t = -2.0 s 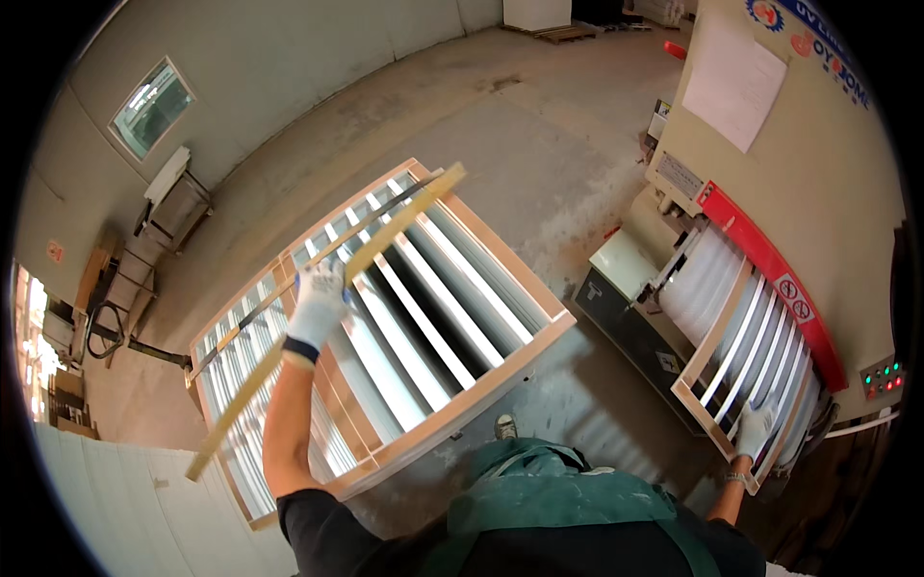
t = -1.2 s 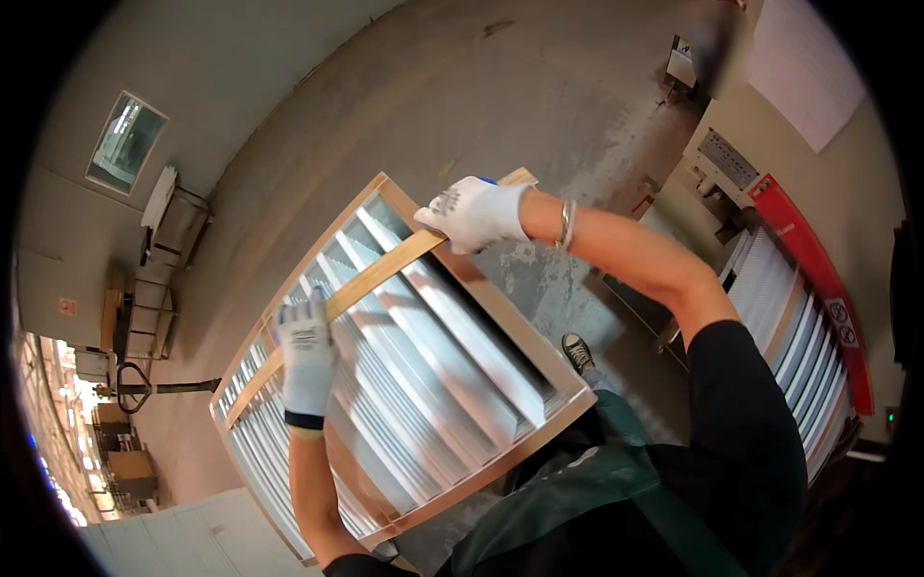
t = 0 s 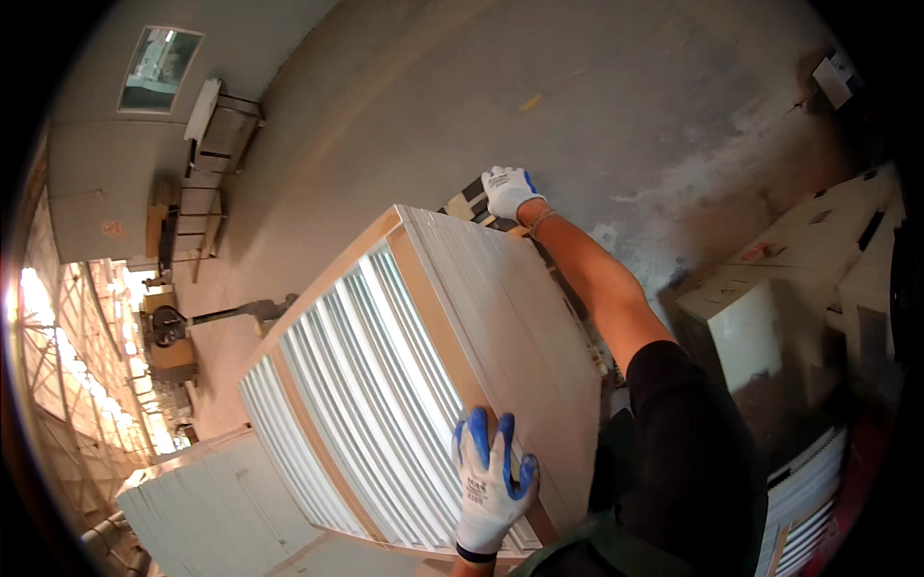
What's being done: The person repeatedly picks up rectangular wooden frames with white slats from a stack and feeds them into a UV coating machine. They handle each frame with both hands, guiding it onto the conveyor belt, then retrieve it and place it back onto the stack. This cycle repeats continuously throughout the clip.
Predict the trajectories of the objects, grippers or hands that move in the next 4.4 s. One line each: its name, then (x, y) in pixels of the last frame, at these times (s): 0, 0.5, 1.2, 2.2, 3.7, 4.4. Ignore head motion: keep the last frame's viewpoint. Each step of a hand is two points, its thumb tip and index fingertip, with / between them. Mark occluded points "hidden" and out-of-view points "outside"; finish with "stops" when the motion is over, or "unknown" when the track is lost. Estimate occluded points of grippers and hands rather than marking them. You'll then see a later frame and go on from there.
wooden frame with white slats: (383, 389) (403, 421) (505, 469) outside outside outside
left hand: (525, 459)/(506, 416) (483, 556)/(476, 533) (409, 532)/(435, 527) (566, 565)/(561, 548) (597, 550)/(604, 535) (530, 570)/(519, 565)
right hand: (489, 201)/(490, 183) (523, 487)/(564, 424) (615, 537)/(639, 530) outside outside outside

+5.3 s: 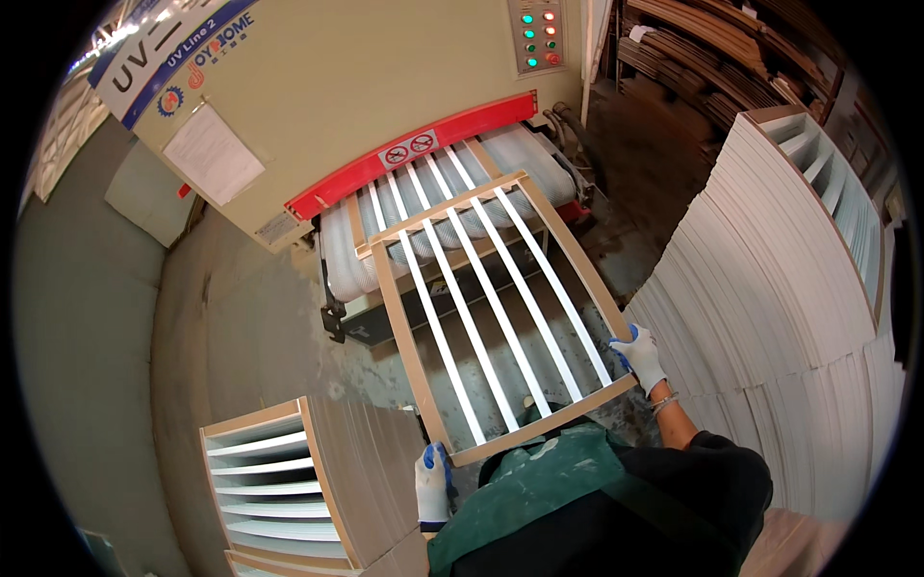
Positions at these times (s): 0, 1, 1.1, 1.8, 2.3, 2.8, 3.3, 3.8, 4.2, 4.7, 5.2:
wooden frame with white slats: (494, 310) (484, 275) (480, 272) (459, 248) (459, 228) (424, 206) stops
wooden frame with white slats: (274, 483) (274, 483) (274, 483) (274, 483) (274, 483) (274, 483) (279, 487) (328, 438) (407, 359) (463, 315) (460, 280)
wooden frame with white slats: hidden hidden hidden hidden hidden hidden (270, 497) (265, 470) (344, 396) (422, 331) (437, 275)
left hand: (437, 446)/(446, 459) (423, 403)/(432, 418) (421, 398)/(431, 412) (430, 405)/(438, 399) (440, 437)/(446, 431) (408, 493)/(416, 483) (410, 561)/(413, 547) (401, 548)/(415, 539) (395, 498)/(398, 494) (403, 438)/(413, 439) (403, 402)/(404, 403)
right hand: (612, 343)/(625, 331) (595, 310)/(601, 273) (592, 305)/(596, 269) (574, 270)/(575, 237) (564, 242)/(561, 208) (327, 372)/(314, 346) (308, 401)/(302, 383) (419, 371)/(421, 355) (545, 353)/(549, 338) (595, 353)/(601, 343) (579, 310)/(586, 302)

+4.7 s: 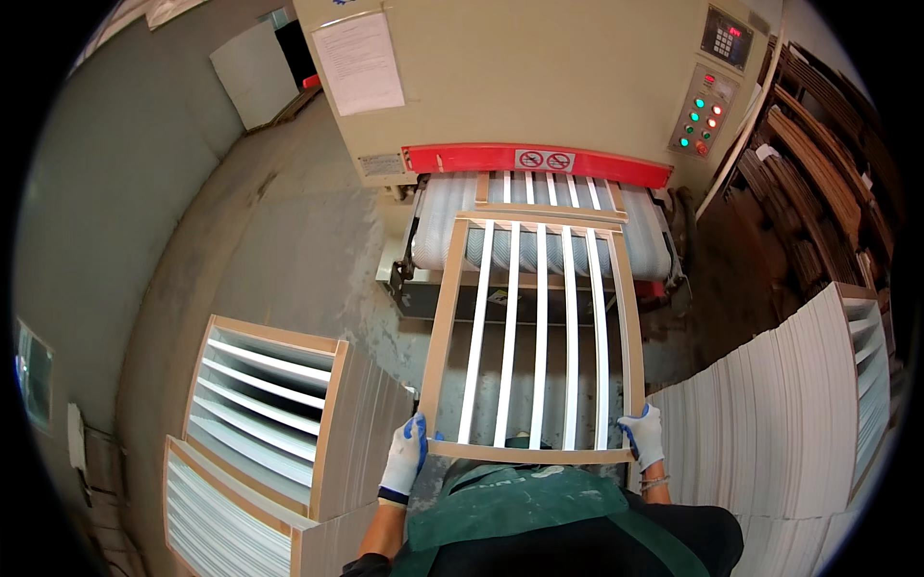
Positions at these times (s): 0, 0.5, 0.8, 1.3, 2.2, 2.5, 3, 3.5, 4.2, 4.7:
wooden frame with white slats: (534, 335) (544, 302) (553, 281) (548, 253) (551, 275) (558, 299) (559, 320) (562, 329) (570, 323) (566, 294)
wooden frame with white slats: (534, 338) (558, 292) (577, 261) (559, 232) (579, 198) stops
left hand: (420, 420)/(425, 424) (433, 386)/(430, 387) (436, 364)/(437, 380) (444, 329)/(451, 345) (444, 349)/(457, 365) (443, 379)/(453, 398) (442, 398)/(455, 411) (444, 407)/(456, 418) (449, 401)/(461, 413) (452, 369)/(455, 383)
right hand: (620, 421)/(629, 414) (624, 377)/(632, 373) (629, 353)/(632, 353) (637, 317)/(634, 316) (633, 350)/(636, 349) (640, 377)/(645, 376) (635, 403)/(655, 397) (638, 410)/(660, 403) (643, 399)/(663, 392) (640, 371)/(666, 348)

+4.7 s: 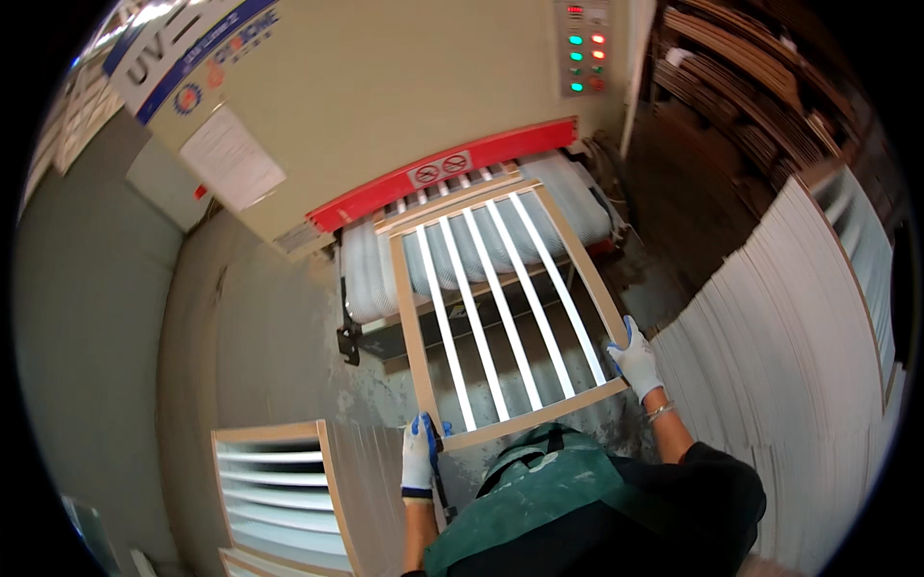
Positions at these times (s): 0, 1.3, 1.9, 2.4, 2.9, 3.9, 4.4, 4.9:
wooden frame with white slats: (501, 307) (487, 251) (447, 246) (447, 246) (447, 246) (447, 246) (447, 246) hidden
wooden frame with white slats: (282, 501) (282, 501) (269, 512) (295, 499) (348, 440) (476, 333) (464, 307) (457, 281)
wooden frame with white slats: hidden hidden hidden (285, 510) (320, 460) (463, 343) (456, 313) (455, 284)
left hand: (423, 414)/(434, 423) (415, 482)/(428, 473) (407, 555)/(418, 543) (404, 573)/(414, 557) (403, 554)/(413, 548) (416, 450)/(420, 447) (410, 416)/(425, 432) (402, 386)/(422, 393)
right hand: (610, 348)/(630, 314) (590, 266)/(591, 238) (322, 431)/(311, 408) (369, 412)/(364, 395) (476, 404)/(480, 387) (607, 376)/(613, 368) (604, 340)/(603, 345) (596, 309)/(591, 311)

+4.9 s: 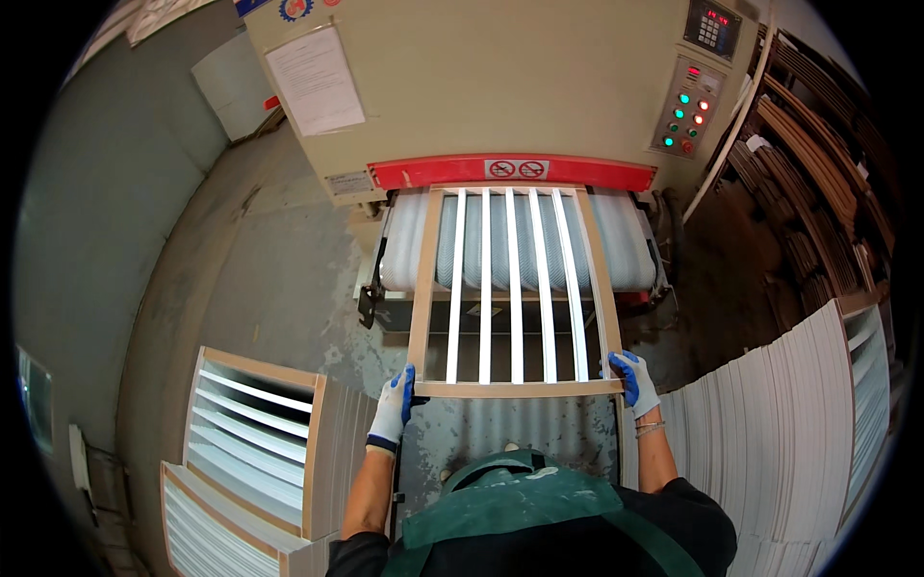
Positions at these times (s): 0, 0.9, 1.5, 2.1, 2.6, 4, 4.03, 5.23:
wooden frame with white slats: (510, 286) (522, 324) (538, 353) (536, 356) (540, 353) (532, 293) (533, 292) (525, 224)
wooden frame with white slats: (510, 288) (533, 249) (533, 249) (533, 249) (533, 249) hidden hidden hidden
left hand: (409, 365)/(424, 378) (420, 410)/(428, 421) (429, 442)/(430, 457) (428, 445)/(431, 461) (427, 443)/(433, 459) (424, 404)/(434, 403) (423, 407)/(433, 406) (348, 534)/(358, 526)
right hand: (616, 355)/(611, 355) (619, 390)/(619, 391) (621, 424)/(621, 425) (621, 429)/(622, 426) (621, 427)/(623, 425) (617, 363)/(636, 333) (617, 361)/(635, 331) (317, 385)/(316, 362)

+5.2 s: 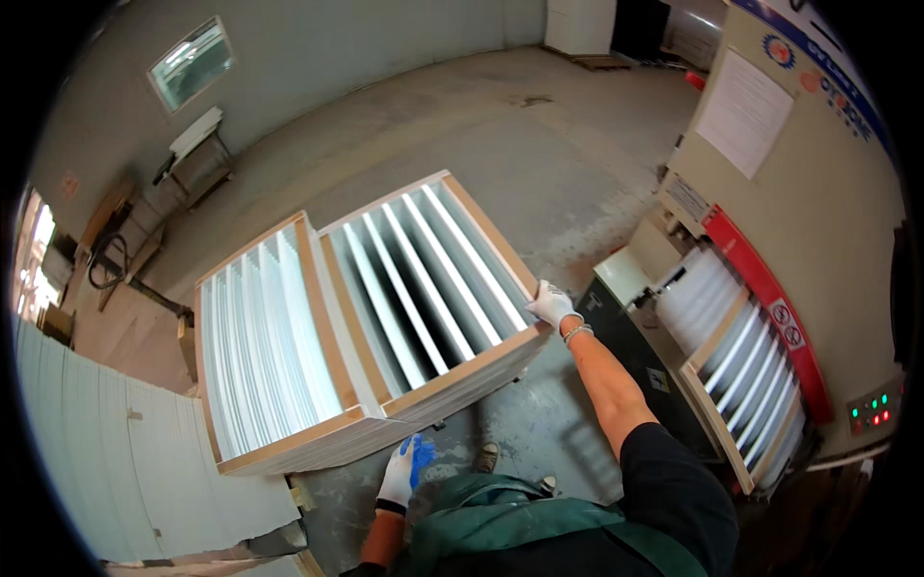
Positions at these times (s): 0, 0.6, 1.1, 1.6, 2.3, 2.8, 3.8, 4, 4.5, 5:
wooden frame with white slats: (426, 286) (479, 325) (616, 384) (702, 459) (736, 444) (766, 430) (756, 424) (744, 438) (725, 467) (722, 470)
wooden frame with white slats: hidden (474, 323) (669, 407) (755, 487) (779, 467) (812, 447) (826, 413) stops
left hand: (414, 438)/(424, 438) (402, 439)/(418, 440) (448, 442)/(446, 430) (554, 430)/(545, 430) (590, 410)/(578, 411) (629, 390)/(607, 410) (624, 408)/(613, 404) (604, 428)/(602, 417) (591, 441)/(573, 453) (587, 452)/(570, 457)
right hand: (527, 307)/(543, 289) (582, 385)/(592, 378) (639, 497)/(655, 488) (638, 560)/(644, 562) (679, 531)/(679, 534) (711, 514)/(710, 513) (704, 516)/(706, 517) (692, 533)/(693, 534) (672, 559)/(673, 559) (668, 564)/(668, 564)

